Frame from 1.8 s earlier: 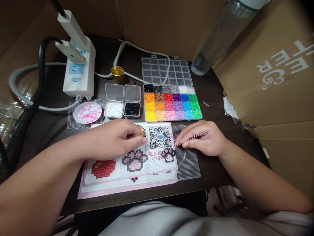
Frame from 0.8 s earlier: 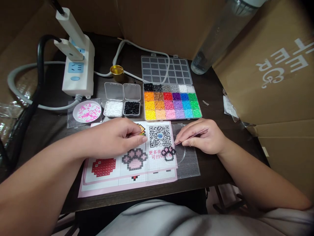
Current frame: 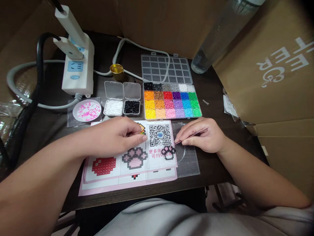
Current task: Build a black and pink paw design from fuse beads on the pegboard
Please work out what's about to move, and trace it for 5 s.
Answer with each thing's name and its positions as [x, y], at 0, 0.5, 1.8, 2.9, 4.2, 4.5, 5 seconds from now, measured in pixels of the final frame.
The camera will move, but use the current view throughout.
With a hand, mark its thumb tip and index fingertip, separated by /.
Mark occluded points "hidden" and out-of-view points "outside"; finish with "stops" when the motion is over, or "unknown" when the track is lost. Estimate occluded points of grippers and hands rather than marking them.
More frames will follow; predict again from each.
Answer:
pink metal tweezers: [192, 135] [192, 135] [193, 134] [193, 110] [196, 118] [193, 136] [191, 136]
left hand: [148, 139]/[127, 144] [149, 139]/[128, 146] [156, 153]/[167, 150] [145, 138]/[132, 146] [147, 139]/[132, 146] stops
right hand: [179, 145]/[178, 143] [179, 145]/[178, 143] [180, 145]/[180, 143] [182, 110]/[179, 109] [186, 120]/[183, 121] [180, 145]/[179, 145] [178, 144]/[175, 145]

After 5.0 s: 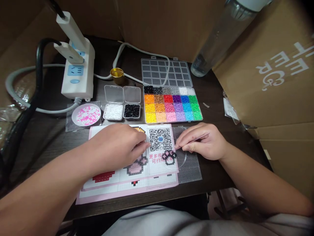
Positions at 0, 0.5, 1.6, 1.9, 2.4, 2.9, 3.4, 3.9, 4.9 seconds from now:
left hand: [148, 144]/[132, 151] [148, 144]/[131, 151] [148, 144]/[132, 150] [148, 144]/[132, 150] [152, 148]/[147, 153] [159, 162]/[171, 156] [160, 164]/[169, 156] [160, 163]/[167, 156] [158, 161]/[167, 158]

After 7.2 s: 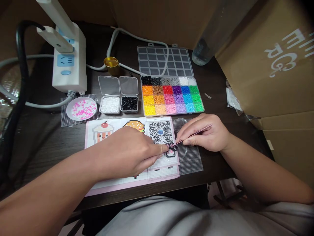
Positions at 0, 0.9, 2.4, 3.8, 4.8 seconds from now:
pink metal tweezers: [194, 134] [199, 114] [197, 105] [193, 133] [194, 133]
left hand: [159, 155]/[168, 151] [151, 135]/[151, 141] [145, 132]/[132, 140] stops
right hand: [180, 146]/[179, 144] [189, 119]/[185, 116] [185, 105]/[181, 105] [179, 144]/[178, 143] [179, 143]/[178, 143]

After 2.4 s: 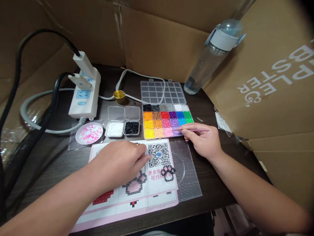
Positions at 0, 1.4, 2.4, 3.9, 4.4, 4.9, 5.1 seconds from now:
pink metal tweezers: [192, 130] [190, 156] [190, 156] [190, 130] [190, 130] [195, 132] [194, 149]
right hand: [182, 129]/[178, 130] [178, 167]/[177, 167] [178, 166]/[177, 167] [180, 129]/[177, 129] [180, 130]/[176, 129] [182, 132]/[180, 132] [182, 155]/[181, 155]

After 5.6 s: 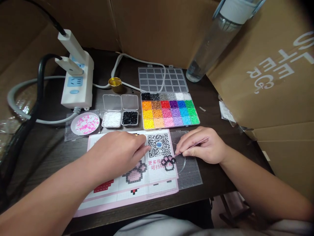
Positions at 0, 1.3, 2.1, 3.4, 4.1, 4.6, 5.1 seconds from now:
pink metal tweezers: [192, 146] [191, 147] [192, 146] [190, 119] [190, 118] [194, 131] [191, 147]
right hand: [180, 157]/[179, 156] [179, 157]/[178, 157] [179, 155]/[178, 156] [179, 118]/[176, 118] [178, 117]/[175, 118] [185, 134]/[182, 136] [179, 156]/[177, 157]

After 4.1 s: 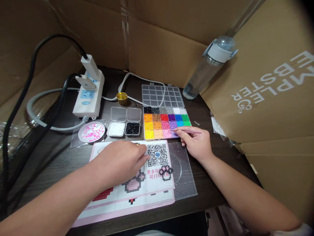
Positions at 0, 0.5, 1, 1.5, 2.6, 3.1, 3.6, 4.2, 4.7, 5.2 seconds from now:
pink metal tweezers: [186, 131] [190, 143] [187, 157] [187, 156] [187, 156] [187, 156] [188, 155] [189, 131] stops
right hand: [176, 130]/[173, 131] [182, 145]/[180, 147] [176, 165]/[175, 166] [176, 165]/[175, 165] [177, 167]/[175, 165] [176, 166]/[175, 165] [179, 165]/[177, 162] [179, 131]/[176, 129] stops

